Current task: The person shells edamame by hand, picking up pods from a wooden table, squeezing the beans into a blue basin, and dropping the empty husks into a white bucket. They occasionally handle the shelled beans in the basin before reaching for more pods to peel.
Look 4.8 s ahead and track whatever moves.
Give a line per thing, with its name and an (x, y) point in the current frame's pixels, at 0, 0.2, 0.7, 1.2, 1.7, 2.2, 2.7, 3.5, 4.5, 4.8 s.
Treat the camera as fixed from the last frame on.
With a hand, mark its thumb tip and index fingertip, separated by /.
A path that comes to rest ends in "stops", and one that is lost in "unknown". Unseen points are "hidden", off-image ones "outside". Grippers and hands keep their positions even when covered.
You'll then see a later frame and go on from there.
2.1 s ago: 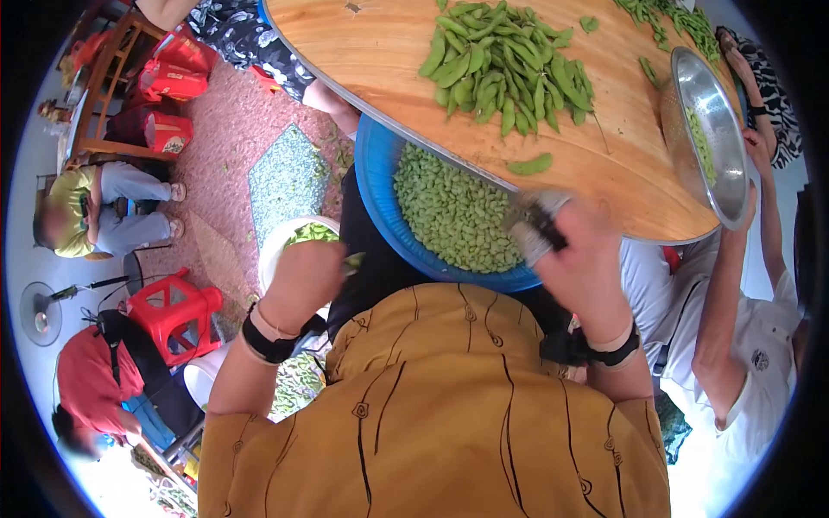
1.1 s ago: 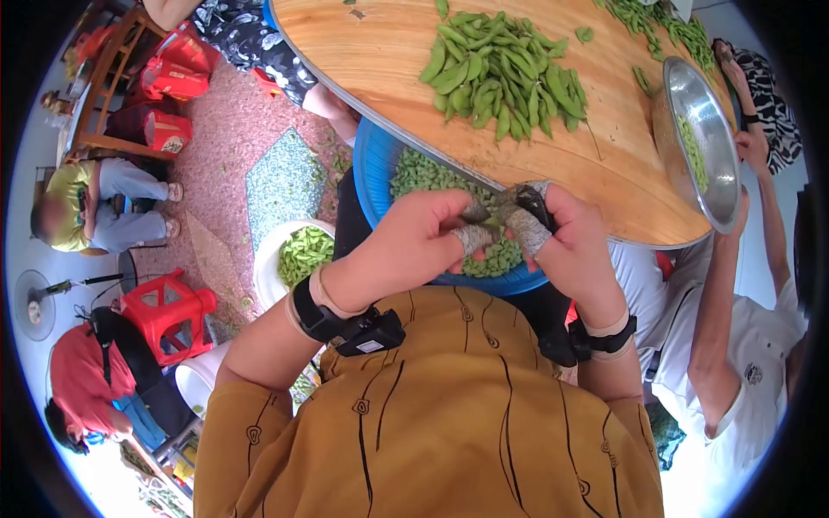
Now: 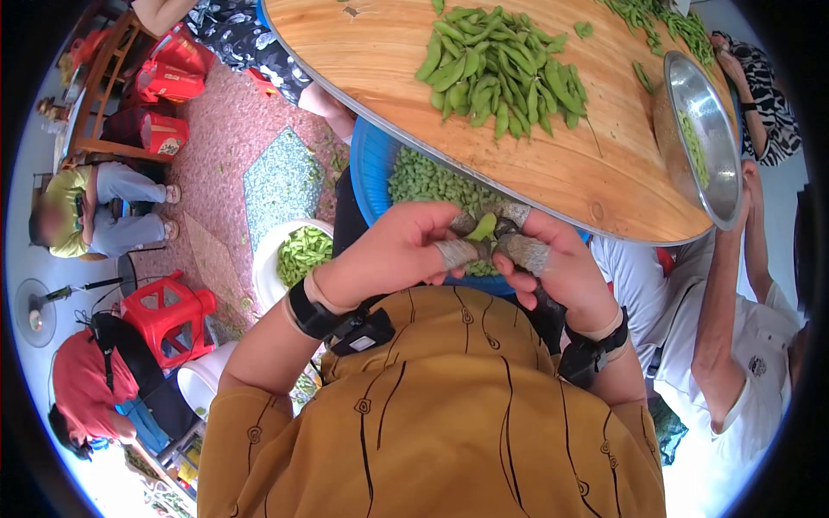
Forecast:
small black shelling knife: (513, 241) (503, 236) (511, 245) (495, 227) (497, 245) (527, 225) (586, 132) (523, 233) (510, 239) (496, 236)
green edamame pod: (483, 229) (477, 227) (473, 235) (463, 250) (464, 241) (378, 237) hidden hidden hidden hidden
green edamame pod: hidden hidden hidden hidden hidden hidden (555, 117) (489, 211) (481, 234) (473, 224)
left hand: (471, 257)/(476, 254) (446, 247)/(457, 222) (449, 240)/(467, 242) (442, 254)/(465, 252) (432, 261)/(463, 204) (357, 259)/(378, 233) (420, 253)/(423, 229) (475, 242)/(487, 249) (469, 263)/(460, 256) (449, 248)/(453, 229)
right hand: (508, 246)/(486, 232) (502, 252)/(487, 242) (512, 253)/(489, 238) (492, 244)/(499, 222) (492, 264)/(492, 253) (501, 235)/(518, 221) (561, 133)/(578, 135) (520, 258)/(506, 228) (503, 250)/(480, 236) (498, 253)/(476, 237)

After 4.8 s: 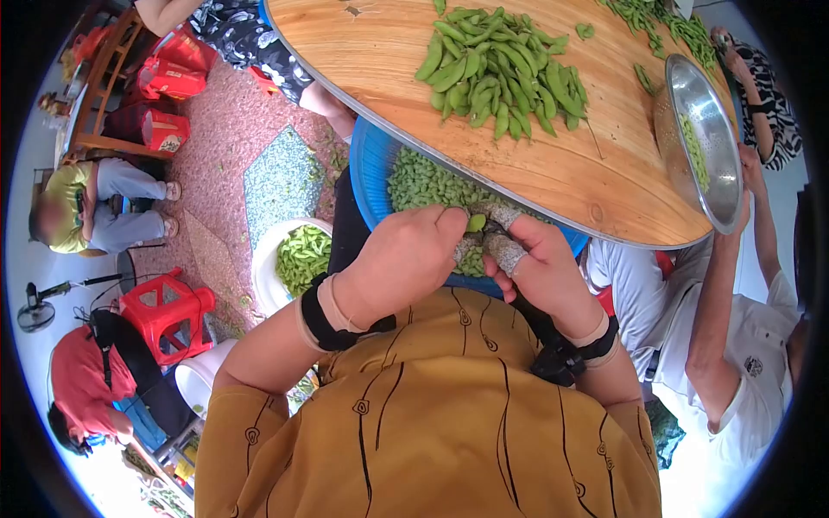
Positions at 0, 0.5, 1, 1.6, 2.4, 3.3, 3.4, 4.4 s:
small black shelling knife: (496, 236) (499, 236) (508, 237) (566, 147) (565, 198) (524, 218) (521, 221) (486, 221)
green edamame pod: (474, 224) (469, 248) (476, 249) (330, 263) hidden hidden hidden hidden
green edamame pod: hidden hidden hidden hidden (505, 179) (497, 197) (495, 202) (462, 211)
left hand: (450, 248)/(454, 229) (454, 259)/(471, 260) (450, 264)/(460, 262) (333, 266)/(317, 259) (489, 203)/(501, 204) (471, 218)/(489, 208) (466, 217)/(484, 206) (432, 236)/(436, 220)
right hand: (499, 253)/(477, 237) (485, 247)/(489, 221) (489, 262)/(497, 255) (535, 145)/(550, 135) (551, 191)/(541, 175) (526, 241)/(501, 216) (526, 242)/(498, 225) (485, 236)/(467, 229)

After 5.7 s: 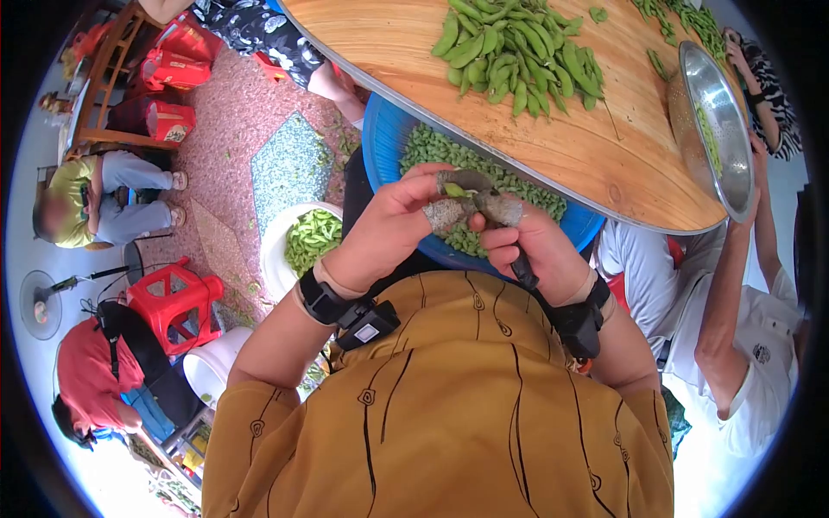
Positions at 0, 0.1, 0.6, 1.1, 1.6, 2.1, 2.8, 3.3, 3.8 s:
small black shelling knife: (512, 246) (503, 259) (490, 211) (509, 231) (506, 204) (494, 206) (474, 207) (513, 207) (529, 215)
green edamame pod: (455, 190) (451, 184) (459, 196) (476, 204) (480, 204) (470, 226) (298, 253) hidden hidden
left hand: (455, 207)/(475, 185) (453, 201)/(467, 192) (444, 222)/(459, 216) (456, 216)/(465, 219) (461, 204)/(482, 211) (463, 216)/(461, 234) (293, 251)/(297, 242) (312, 252)/(305, 244) (329, 231)/(338, 210)
right hand: (493, 200)/(474, 196) (478, 211)/(463, 209) (496, 233)/(481, 205) (497, 219)/(473, 207) (495, 214)/(488, 214) (485, 224)/(495, 218) (484, 220)/(478, 208) (489, 212)/(486, 205) (507, 213)/(502, 210)

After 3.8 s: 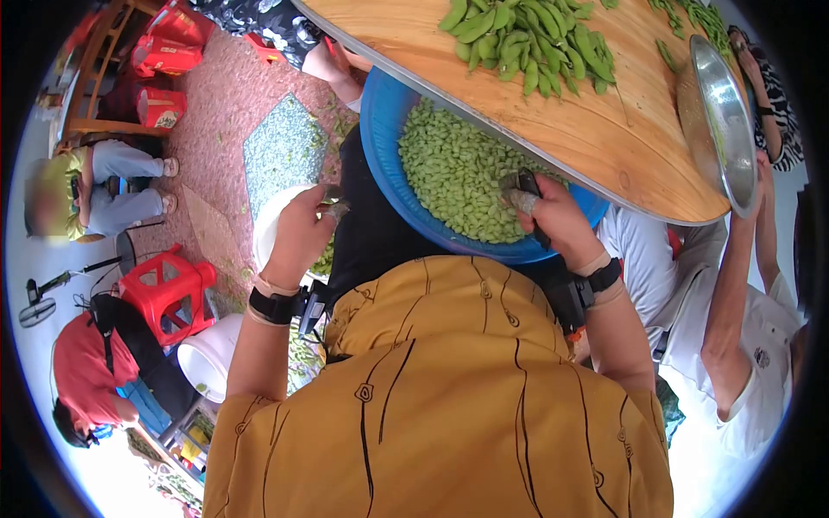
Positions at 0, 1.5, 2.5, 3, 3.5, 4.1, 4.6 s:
small black shelling knife: (532, 201) (579, 230) (617, 149) (556, 182) (548, 189) (559, 221) (536, 215)
green edamame pod: hidden (515, 53) (571, 146) (518, 162) (504, 169) (515, 186) (502, 182)
left hand: (321, 215)/(331, 193) (497, 81)/(495, 50) (545, 165)/(554, 138) (480, 187)/(511, 169) (443, 189)/(470, 175) (497, 197)/(499, 209) (477, 197)/(476, 190)
right hand: (509, 198)/(504, 195) (570, 241)/(577, 220) (594, 156)/(580, 146) (561, 213)/(527, 160) (545, 203)/(515, 182) (550, 213)/(516, 191) (530, 214)/(504, 196)

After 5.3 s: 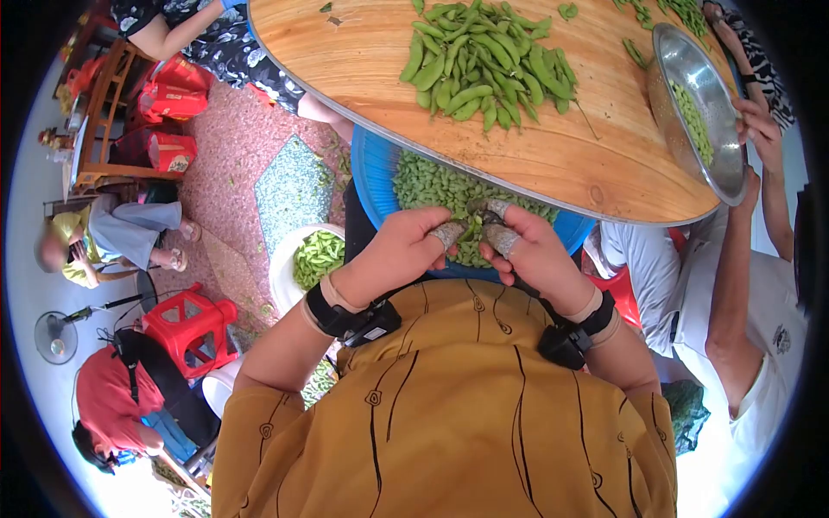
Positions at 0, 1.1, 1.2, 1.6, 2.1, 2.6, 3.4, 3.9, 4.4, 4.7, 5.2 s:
small black shelling knife: (495, 224) (491, 237) (504, 236) (495, 240) (511, 271) (507, 276) (502, 249) (497, 236) (509, 247) (502, 236) (507, 265)
green edamame pod: (470, 227) (453, 247) (462, 239) (455, 230) (463, 225) (462, 233) (460, 227) (462, 241) (464, 232) (466, 228) (411, 217)
left hand: (451, 231)/(459, 236) (450, 267)/(453, 252) (454, 252)/(462, 249) (444, 240)/(450, 248) (448, 242)/(454, 252) (441, 235)/(467, 245) (441, 242)/(455, 245) (435, 248)/(453, 253) (430, 242)/(450, 234) (447, 233)/(457, 244) (405, 219)/(414, 225)
right hand: (492, 235)/(473, 223) (467, 228)/(469, 236) (478, 227)/(478, 235) (493, 247)/(480, 241) (493, 243)/(472, 240) (487, 249)/(463, 241) (493, 250)/(476, 245) (485, 244)/(496, 231) (480, 246)/(481, 255) (476, 242)/(471, 240) (493, 239)/(482, 243)

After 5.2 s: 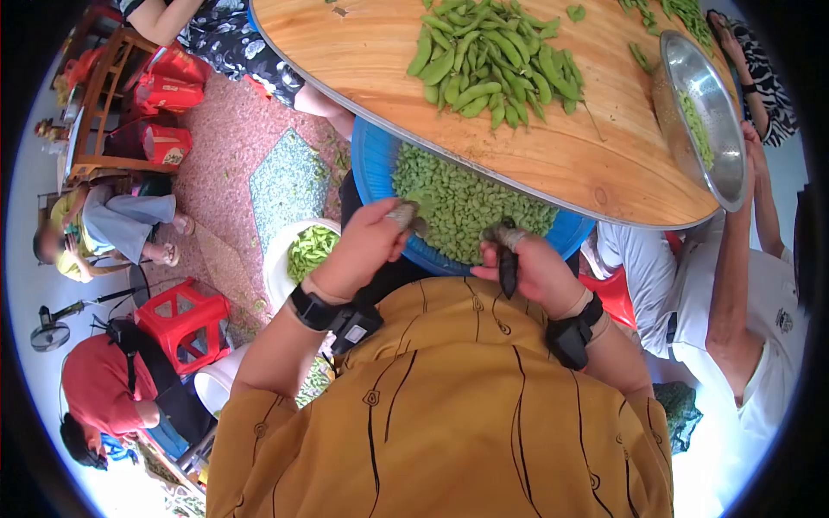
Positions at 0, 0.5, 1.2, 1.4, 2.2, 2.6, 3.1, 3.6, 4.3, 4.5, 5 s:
small black shelling knife: (508, 262) (541, 237) (540, 101) (541, 181) (560, 201) (556, 208) (541, 216) (527, 223) (528, 219) (516, 217) (519, 113)
green edamame pod: (413, 211) (321, 270) hidden hidden hidden hidden hidden hidden hidden hidden hidden
green edamame pod: hidden hidden (518, 90) (503, 158) (515, 196) (505, 217) (497, 197) (492, 211) (488, 215) (480, 215) (333, 264)
left hand: (407, 212)/(416, 220) (324, 267)/(312, 265) (459, 179)/(471, 157) (489, 159)/(508, 173) (490, 192)/(506, 198) (499, 220)/(508, 232) (477, 218)/(497, 219) (461, 220)/(472, 212) (457, 212)/(473, 214) (462, 217)/(472, 226) (337, 270)/(323, 262)
right hand: (494, 236)/(483, 239) (533, 239)/(540, 224) (518, 114)/(529, 96) (520, 177)/(522, 149) (527, 208)/(517, 176) (530, 218)/(524, 203) (539, 243)/(532, 200) (523, 248)/(509, 229) (507, 236)/(512, 212) (491, 235)/(494, 221) (529, 139)/(533, 123)

